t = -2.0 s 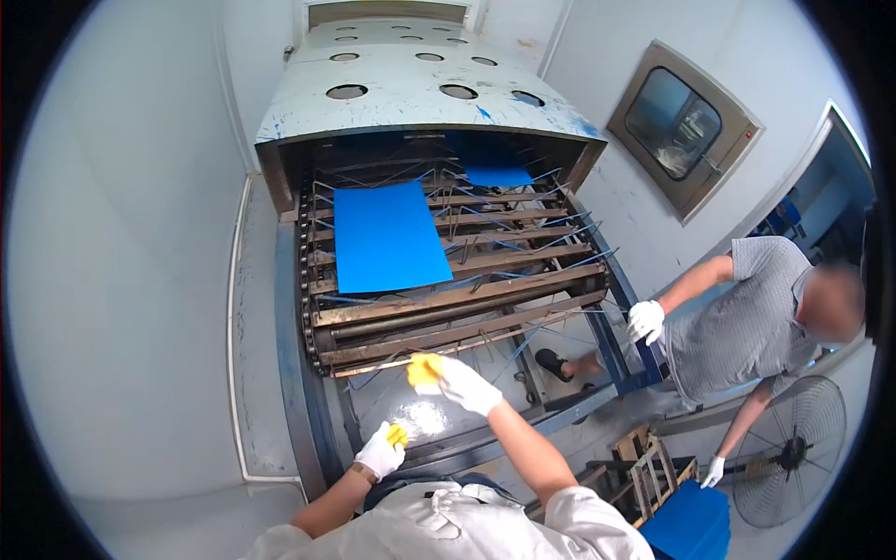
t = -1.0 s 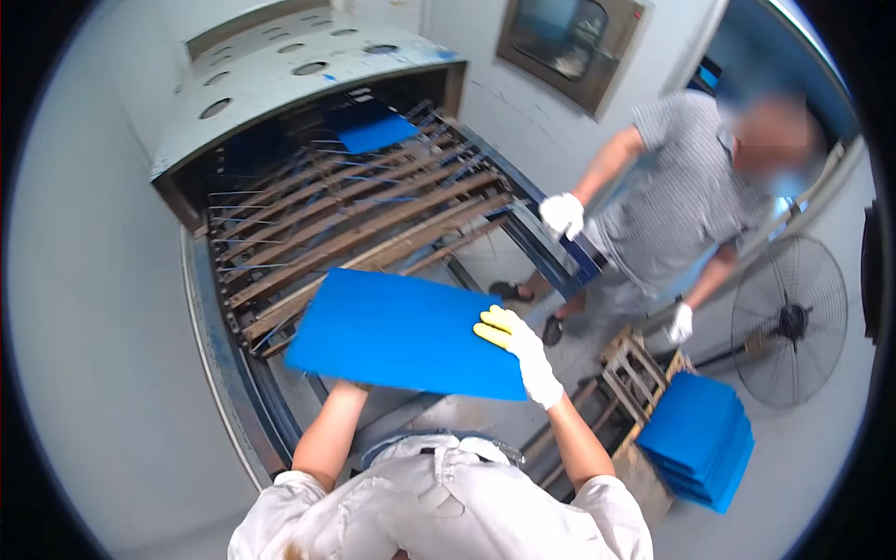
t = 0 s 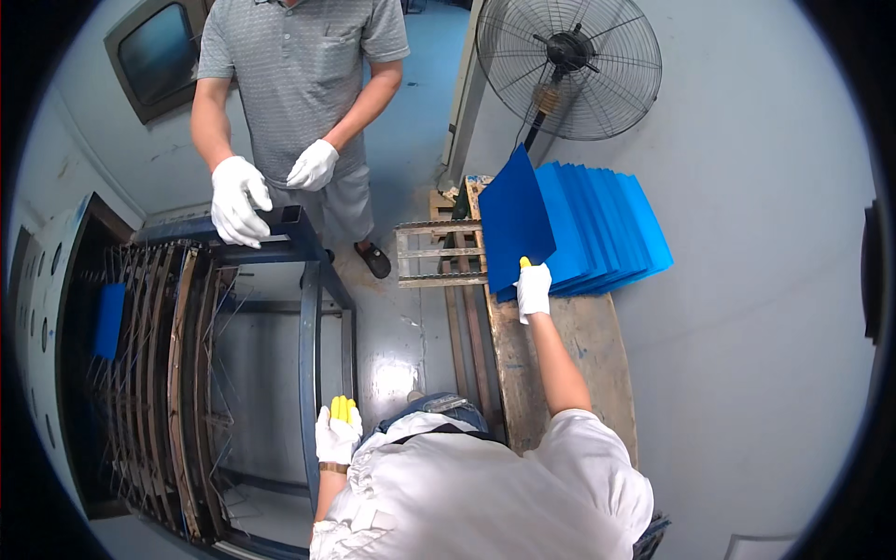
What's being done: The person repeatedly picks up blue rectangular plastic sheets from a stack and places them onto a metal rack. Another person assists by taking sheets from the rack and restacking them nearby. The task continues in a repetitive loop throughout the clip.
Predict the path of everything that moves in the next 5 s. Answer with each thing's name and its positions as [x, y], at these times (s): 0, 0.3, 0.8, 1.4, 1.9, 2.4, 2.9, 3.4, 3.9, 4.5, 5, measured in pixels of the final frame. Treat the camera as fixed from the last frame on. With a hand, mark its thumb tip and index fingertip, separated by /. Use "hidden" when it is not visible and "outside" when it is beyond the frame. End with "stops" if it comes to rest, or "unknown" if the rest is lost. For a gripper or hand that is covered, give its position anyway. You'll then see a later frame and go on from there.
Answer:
blue rectangular sheet: [515, 221] [497, 231] [516, 233] [469, 226] [469, 226] [469, 226] [469, 226] [469, 226] [469, 226] hidden hidden
left hand: [323, 408]/[335, 401] [322, 411]/[333, 403] [325, 422]/[333, 414] [297, 446]/[303, 455] [283, 466]/[285, 461] [282, 463]/[285, 458] [294, 450]/[303, 446] [301, 442]/[302, 435] [280, 439]/[291, 445] [257, 477]/[266, 485] [260, 497]/[263, 491]
right hand: [524, 261]/[524, 265] [519, 269]/[515, 265] [530, 274]/[520, 290] [395, 402]/[402, 403] [377, 401]/[386, 398] [405, 400]/[411, 399] [416, 395]/[422, 395] [420, 394]/[429, 394] [418, 394]/[420, 394] [286, 456]/[296, 459] [165, 477]/[170, 484]

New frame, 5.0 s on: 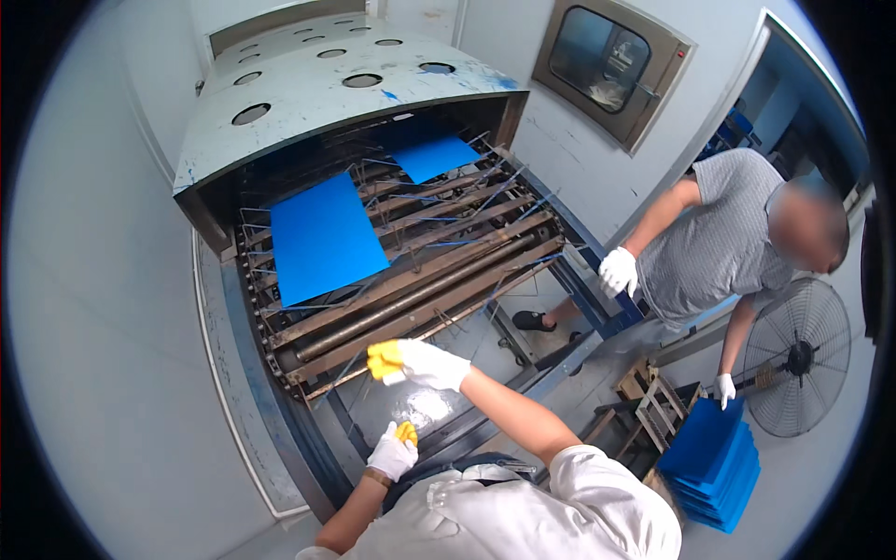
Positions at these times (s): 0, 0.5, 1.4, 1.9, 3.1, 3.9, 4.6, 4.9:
blue rectangular sheet: [325, 239] [324, 248] [594, 404] [708, 431] [700, 422] [700, 422] [700, 422] hidden
left hand: [389, 425]/[401, 426] [385, 415]/[394, 415] [560, 376]/[577, 375] [550, 442]/[558, 447] [535, 448]/[542, 451] [498, 441]/[505, 447] [503, 440]/[512, 447] [488, 447]/[492, 443]
right hand: [390, 353]/[374, 355] [333, 292]/[345, 282] [634, 441]/[625, 427] [680, 462]/[678, 462] [575, 482]/[573, 480] [540, 484]/[538, 485] [546, 480]/[547, 484] [529, 430]/[532, 431]

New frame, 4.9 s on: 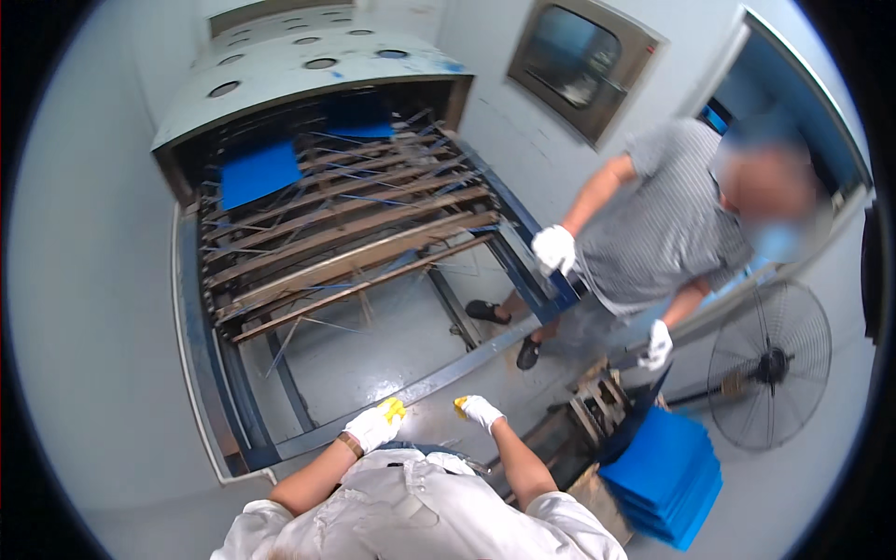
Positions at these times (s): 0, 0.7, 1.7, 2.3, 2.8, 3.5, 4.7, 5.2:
blue rectangular sheet: [260, 174] [260, 174] [260, 172] [408, 321] [562, 360] [641, 417] [640, 435] [640, 435]
left hand: [394, 410]/[400, 408] [336, 401]/[339, 398] [300, 346]/[312, 341] [353, 291]/[358, 275] [446, 350]/[472, 361] [410, 391]/[426, 401] [418, 398]/[417, 410] [400, 400]/[407, 402]
right hand: [452, 407]/[457, 409] [402, 388]/[415, 385] [271, 187]/[273, 190] [479, 369]/[478, 343] [555, 422]/[555, 418] [618, 451]/[618, 446] [591, 451]/[569, 456] [472, 438]/[464, 444]

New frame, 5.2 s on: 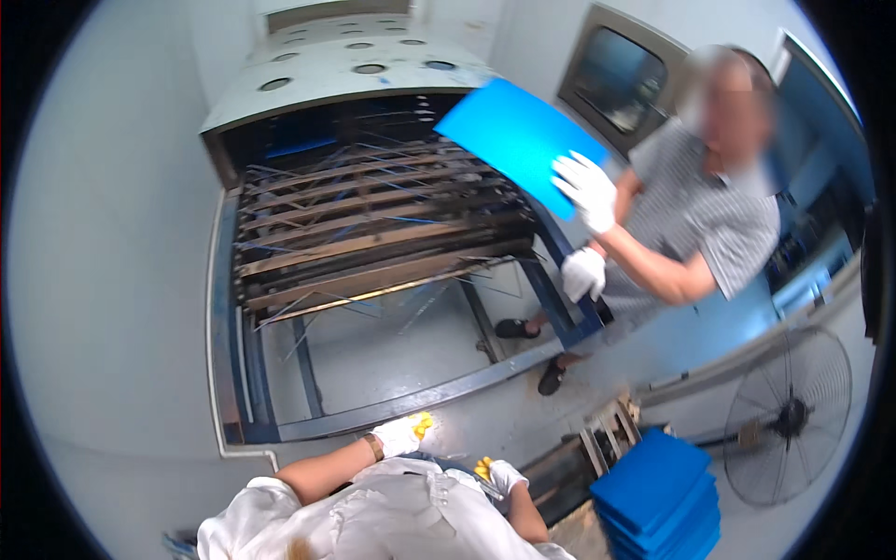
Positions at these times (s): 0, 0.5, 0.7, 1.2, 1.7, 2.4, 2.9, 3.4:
left hand: [419, 414]/[426, 417] [424, 436]/[429, 441] [451, 428]/[452, 438] [461, 441]/[464, 435] [460, 338]/[457, 336] [483, 333]/[476, 327] [392, 400]/[396, 399] [347, 392]/[352, 383]
right hand: [486, 461]/[476, 466] [438, 408]/[441, 413] [391, 389]/[385, 386] [407, 407]/[413, 411] [409, 322]/[423, 324] [426, 319]/[437, 326] [396, 389]/[398, 387] [425, 400]/[431, 393]

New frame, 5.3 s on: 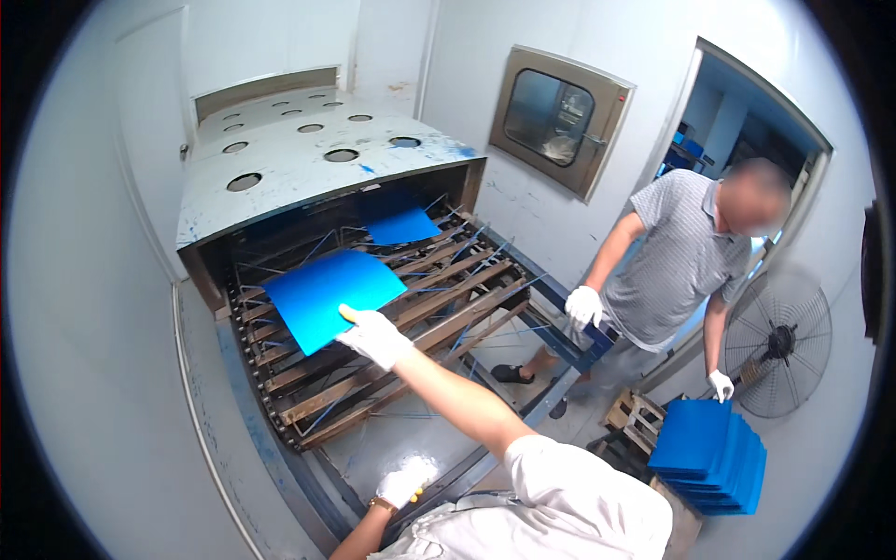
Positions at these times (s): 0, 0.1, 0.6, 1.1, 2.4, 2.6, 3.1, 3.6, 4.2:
blue rectangular sheet: [333, 295] [370, 283] [613, 387] [696, 410] [700, 423] [702, 422] [705, 426] stops
left hand: [424, 477]/[420, 482] [420, 477]/[415, 481] [447, 485]/[445, 489] [496, 488]/[494, 490] stops
right hand: [342, 333]/[344, 333] [397, 347]/[397, 337] [622, 409]/[616, 396] [660, 452]/[657, 455] [664, 456]/[659, 460] [666, 458]/[661, 463] [664, 457]/[657, 464] [668, 464]/[654, 468] [669, 467]/[651, 465]

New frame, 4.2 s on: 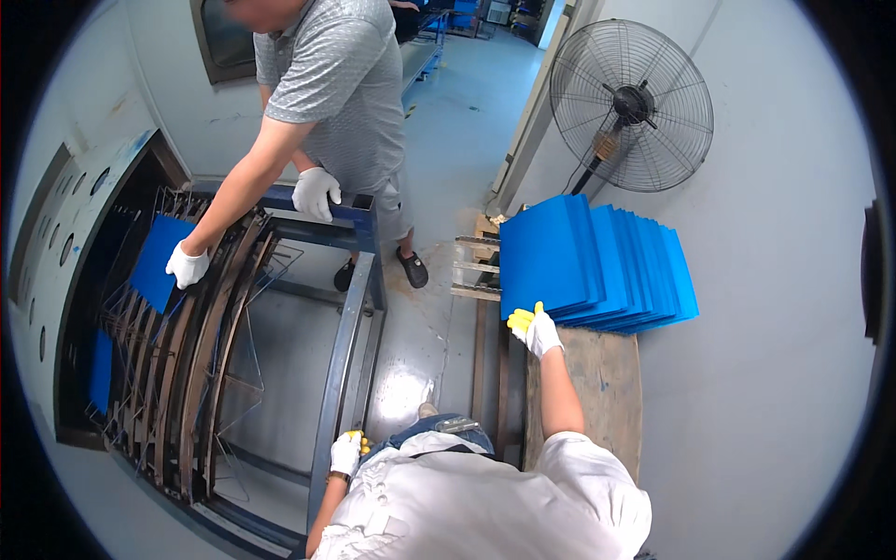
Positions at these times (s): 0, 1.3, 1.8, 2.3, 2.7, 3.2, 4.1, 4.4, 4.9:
blue rectangular sheet: [101, 370] [101, 370] [101, 370] [101, 370] [101, 370] [104, 379] [434, 257] [512, 256] [505, 254]
left hand: [359, 435]/[361, 434] [358, 432]/[364, 437] [345, 451]/[348, 449] [270, 458]/[287, 470] [258, 472]/[264, 464] [243, 467]/[259, 473] [333, 418]/[340, 431] [337, 415]/[347, 426] [336, 417]/[346, 426]
right hand: [541, 301]/[516, 310] [527, 318]/[514, 327] [434, 363]/[430, 375] [275, 416]/[285, 427] [146, 409]/[148, 418] [127, 389]/[134, 384] [458, 317]/[458, 317] [506, 297]/[504, 304] [508, 294]/[507, 297]

